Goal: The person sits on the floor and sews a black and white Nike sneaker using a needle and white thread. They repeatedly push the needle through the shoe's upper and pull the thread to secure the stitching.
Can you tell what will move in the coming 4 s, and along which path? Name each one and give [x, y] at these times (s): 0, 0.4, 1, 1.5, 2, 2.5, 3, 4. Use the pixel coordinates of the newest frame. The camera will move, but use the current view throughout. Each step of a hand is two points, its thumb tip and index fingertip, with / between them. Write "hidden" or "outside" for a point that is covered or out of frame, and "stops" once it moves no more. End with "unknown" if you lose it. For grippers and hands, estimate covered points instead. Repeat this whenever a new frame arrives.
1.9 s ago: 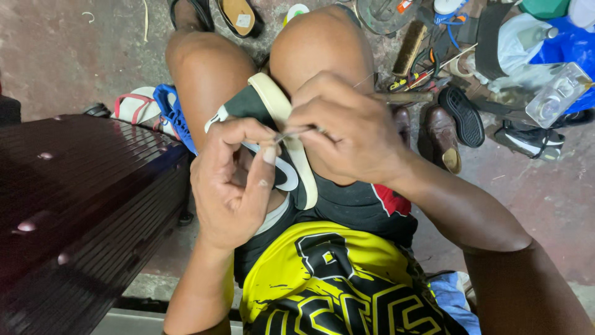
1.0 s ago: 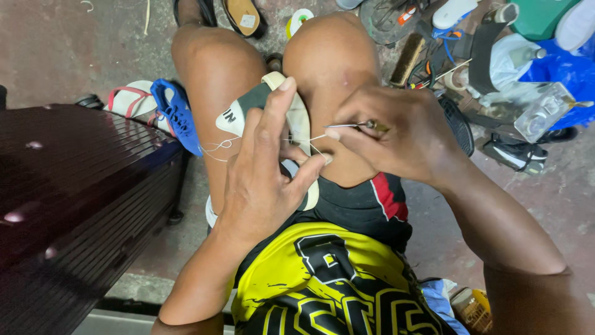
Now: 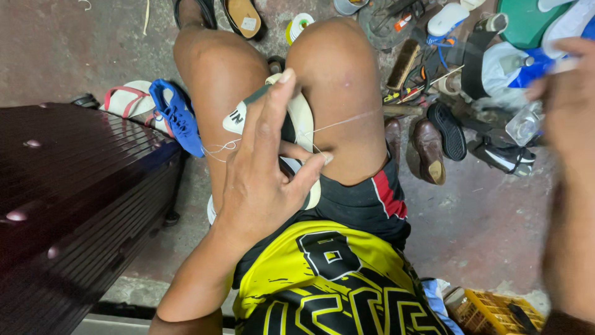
sewing awl needle with handle: [387, 83] [363, 106] [326, 142] [326, 137] [326, 132] [326, 127] [388, 124] hidden
white sewing thread: [342, 122] [317, 147] [216, 147] [228, 139] [208, 138] [319, 130] [339, 129] [314, 129]
left hand: [325, 158]/[283, 81] [322, 156]/[279, 79] [264, 154]/[256, 158] [175, 137]/[160, 165] [270, 148]/[262, 140] [255, 139]/[241, 165] [257, 152]/[253, 142] [265, 142]/[259, 142]
right hand: [557, 40]/[548, 12] [352, 143]/[347, 114] [290, 159]/[304, 107] [292, 143]/[305, 103] [332, 174]/[340, 97] [295, 152]/[325, 111] [362, 122]/[367, 134] [340, 95]/[349, 117]

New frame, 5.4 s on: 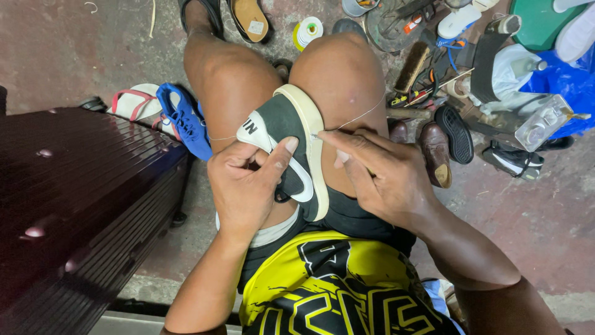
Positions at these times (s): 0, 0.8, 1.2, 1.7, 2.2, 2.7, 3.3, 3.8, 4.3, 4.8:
black and white Nike sneaker: [292, 147] [291, 144] [291, 141] [288, 139] [307, 150] [307, 150] [290, 156] stops
sewing awl needle with handle: [333, 141] [320, 130] [315, 126] [337, 134] [358, 142] [365, 148] [322, 148] [317, 145] [326, 136] [335, 128]
white sewing thread: [358, 116] [358, 116] [358, 116] [303, 142] [253, 166] [256, 180] [310, 145] [310, 141] [315, 135] [322, 129]
left hand: [291, 144]/[279, 173] [292, 150]/[280, 161] [291, 145]/[278, 155] [288, 135]/[265, 165] [239, 170]/[230, 167] [251, 186]/[235, 178] [257, 174]/[262, 168] [270, 163]/[270, 172] [270, 163]/[262, 174] [270, 161]/[270, 170]
right hand: [347, 154]/[326, 132] [350, 147]/[329, 127] [337, 142]/[330, 130] [317, 131]/[320, 118] [343, 145]/[345, 135] [350, 147]/[351, 144] [328, 160]/[326, 149] [321, 153]/[323, 144] [330, 166]/[327, 155] [323, 150]/[360, 138]

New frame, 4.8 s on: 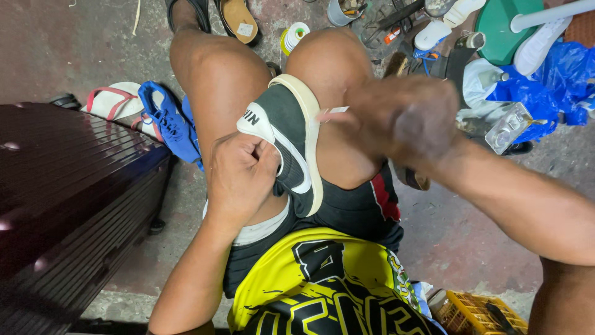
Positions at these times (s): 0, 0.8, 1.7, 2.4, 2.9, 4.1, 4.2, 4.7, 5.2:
black and white Nike sneaker: [288, 140] [289, 117] [314, 127] [311, 126] [307, 135] [290, 141] [291, 141] [283, 142] [284, 141]
sewing awl needle with handle: [338, 110] [343, 130] [344, 130] [318, 137] hidden [340, 138] [341, 139] [328, 132] [333, 129]
white sewing thread: [324, 114] [343, 120] [330, 131] [315, 137] [350, 109] [371, 109] [371, 112] [207, 143] [249, 150]
left hand: [273, 144]/[271, 153] [345, 150]/[339, 134] [308, 145]/[305, 122] [335, 154]/[320, 85] [337, 160]/[311, 86] [273, 154]/[270, 155] [271, 152]/[252, 174] [142, 144]/[131, 165] [267, 146]/[238, 124]
right hand: [326, 131]/[363, 120] [362, 133]/[388, 135] [337, 139]/[353, 121] [323, 137]/[328, 132] [568, 63]/[568, 55] [298, 159]/[316, 104] [296, 152]/[315, 99] [288, 149]/[302, 102] [343, 181]/[354, 91]

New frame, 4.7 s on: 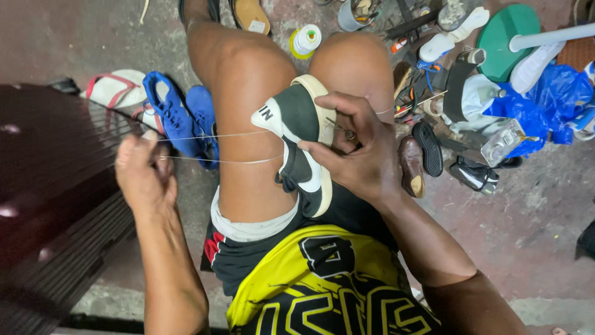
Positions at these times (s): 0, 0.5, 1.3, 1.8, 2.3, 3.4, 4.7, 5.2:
black and white Nike sneaker: [299, 140] [301, 138] [302, 137] [302, 136] [297, 135] [316, 134] [301, 113] [300, 119]
sewing awl needle with handle: [346, 132] [350, 129] [357, 125] [355, 130] [352, 135] [379, 127] [331, 101] [342, 109]
white sewing thread: [218, 137] [264, 147] [275, 154] [322, 122] [370, 91] [379, 91] stops
left hand: [150, 134]/[139, 154] [283, 143]/[258, 119] [266, 166]/[263, 155] [283, 144]/[275, 141] [286, 146]/[258, 163] [311, 127]/[304, 143] [314, 124]/[290, 141] [309, 135]/[301, 137]
right hand: [304, 147]/[323, 101] [354, 182]/[373, 94] [333, 154]/[349, 100] [359, 115]/[360, 133] [320, 112]/[330, 126] [370, 128]/[361, 105] [361, 112]/[356, 106] [336, 102]/[335, 94]

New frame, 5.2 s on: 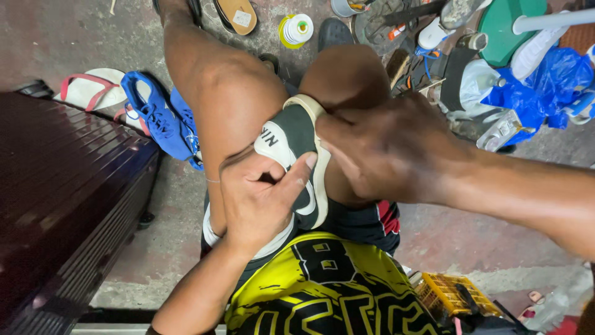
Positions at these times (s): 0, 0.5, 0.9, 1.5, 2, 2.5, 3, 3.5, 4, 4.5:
black and white Nike sneaker: [296, 154] [312, 180] [330, 192] [330, 192] [318, 180] [307, 172] [308, 171] [301, 171] [312, 190] [340, 199]
sewing awl needle with handle: [341, 150] [352, 158] [409, 167] [421, 170] [361, 184] [350, 177] [362, 167] [372, 158] [369, 192] [357, 171]
white sewing thread: [212, 181] [221, 189] [214, 175] [272, 227] [240, 182] [233, 175] [233, 176] [352, 160] [352, 182] [330, 176]
left hand: [306, 171]/[297, 175] [281, 200]/[269, 184] [86, 205]/[82, 205] [224, 249]/[244, 246] [296, 199]/[296, 188] [291, 190]/[296, 194] [293, 187]/[292, 188] [285, 186]/[290, 187] [351, 220]/[350, 216] [319, 219]/[314, 177]
right hand: [335, 144]/[334, 136] [365, 162]/[356, 150] [396, 165]/[388, 159] [402, 168]/[397, 166] [367, 191]/[363, 182] [358, 188]/[360, 175] [369, 195]/[362, 183] [371, 162]/[419, 159] [377, 200]/[418, 191] [343, 197]/[357, 170]

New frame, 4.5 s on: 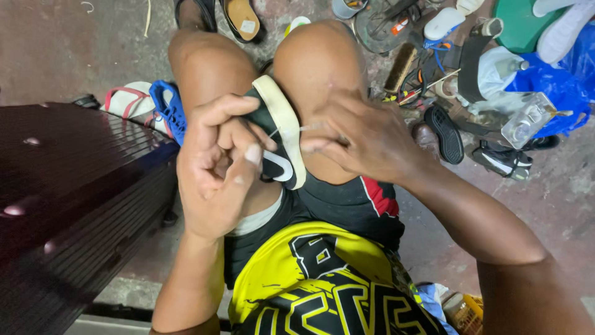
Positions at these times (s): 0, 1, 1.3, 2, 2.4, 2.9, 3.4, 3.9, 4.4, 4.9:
black and white Nike sneaker: [277, 130] [265, 132] [265, 128] [264, 135] [267, 131] [265, 130] [259, 129] [268, 128] [256, 131] [265, 126]
sewing awl needle with handle: [321, 130] hidden hidden [306, 141] [308, 129] [295, 121] [281, 112] [335, 122] [323, 123] [309, 125]
white sewing thread: [290, 131] [343, 89] [293, 120] [204, 149] [220, 149] [226, 158] [352, 100] [244, 157] [321, 89] [322, 81]
left hand: [258, 150]/[249, 107] [298, 152]/[241, 67] [302, 145]/[241, 55] [249, 158]/[246, 154] [164, 158]/[150, 190] [236, 145]/[214, 119] [231, 136]/[223, 157] [219, 174]/[223, 154] [244, 148]/[220, 156] [241, 144]/[208, 164]
right hand: [309, 157]/[322, 130] [498, 67]/[498, 55] [355, 135]/[346, 113] [271, 157]/[273, 112] [273, 145]/[281, 106] [302, 169]/[316, 81] [265, 148]/[267, 89] [323, 136]/[338, 129] [264, 135]/[278, 146] [278, 110]/[295, 121]

